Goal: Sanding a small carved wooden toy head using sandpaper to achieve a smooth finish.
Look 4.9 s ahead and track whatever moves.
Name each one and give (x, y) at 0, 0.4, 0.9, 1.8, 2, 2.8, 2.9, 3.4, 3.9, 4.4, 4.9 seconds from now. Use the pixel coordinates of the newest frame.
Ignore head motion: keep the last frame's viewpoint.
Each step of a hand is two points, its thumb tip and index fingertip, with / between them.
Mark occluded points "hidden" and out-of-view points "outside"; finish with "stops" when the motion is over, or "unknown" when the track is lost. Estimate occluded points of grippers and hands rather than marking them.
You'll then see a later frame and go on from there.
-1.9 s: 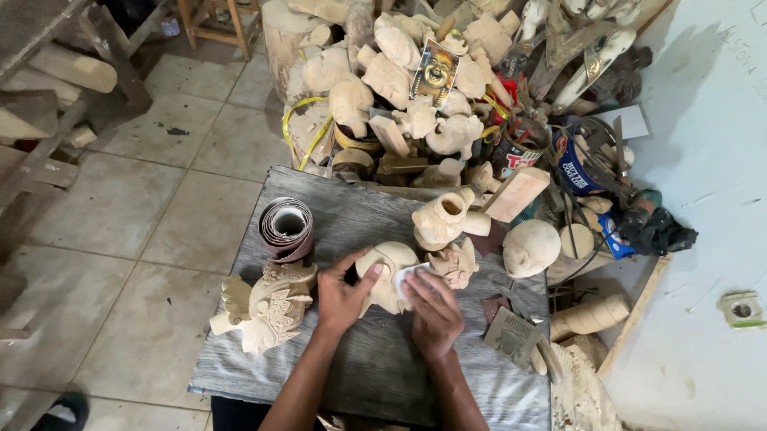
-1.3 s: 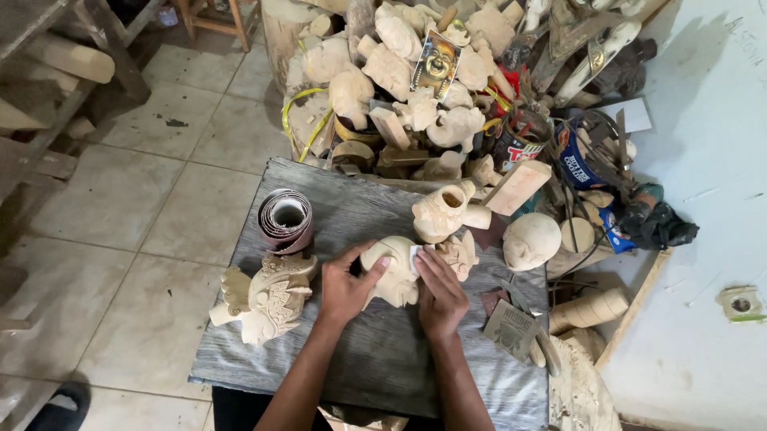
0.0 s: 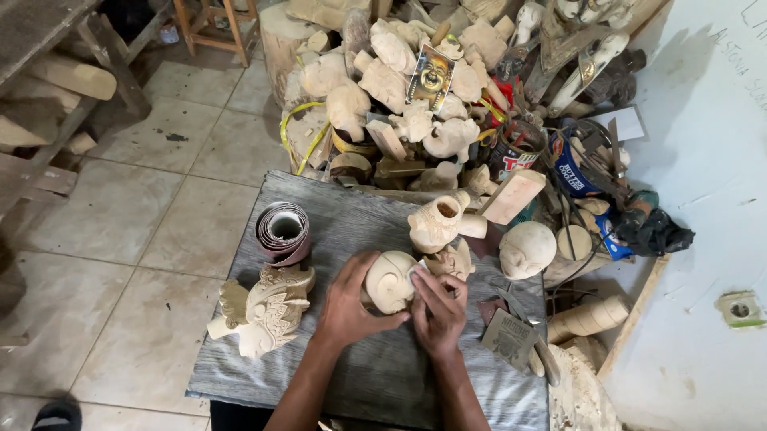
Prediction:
right hand: (421, 286)/(414, 275) (414, 291)/(416, 272) (412, 285)/(412, 270) (418, 282)/(415, 272) (417, 285)/(415, 273) (415, 285)/(419, 271) (423, 281)/(422, 268) (419, 287)/(418, 276) (410, 297)/(414, 283) (414, 295)/(413, 282) (422, 287)/(420, 274)

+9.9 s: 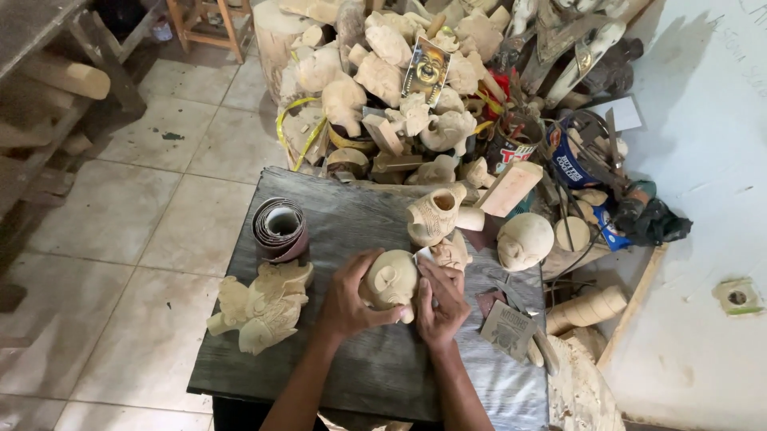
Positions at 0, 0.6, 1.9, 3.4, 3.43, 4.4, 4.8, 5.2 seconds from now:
small folded white sandpaper piece: (423, 256) (422, 263) (417, 264) (410, 270) (410, 269) (422, 266) (420, 264) (409, 266)
right hand: (424, 278)/(418, 266) (418, 285)/(414, 274) (415, 285)/(410, 275) (408, 291)/(406, 280) (411, 288)/(407, 277) (425, 292)/(418, 278) (420, 286)/(414, 276) (405, 286)/(401, 276)

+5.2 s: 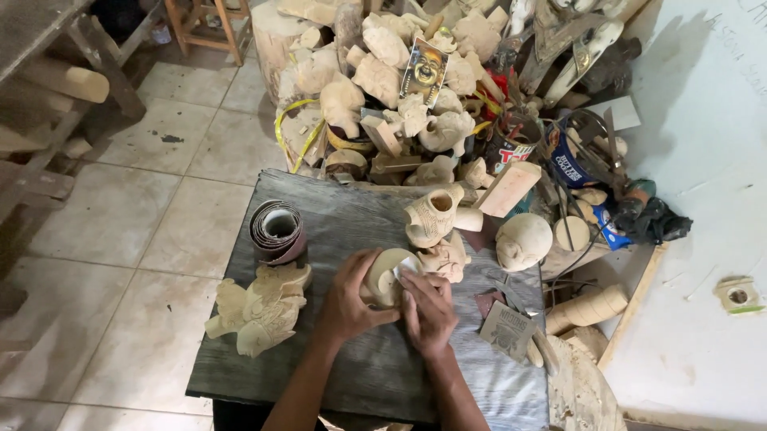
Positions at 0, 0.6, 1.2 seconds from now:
small folded white sandpaper piece: (406, 268) (410, 271) (422, 260)
left hand: (403, 312)/(382, 251) (401, 294)/(387, 253) (401, 297)/(386, 255)
right hand: (402, 289)/(398, 279) (402, 291)/(399, 280) (416, 278)/(414, 267)

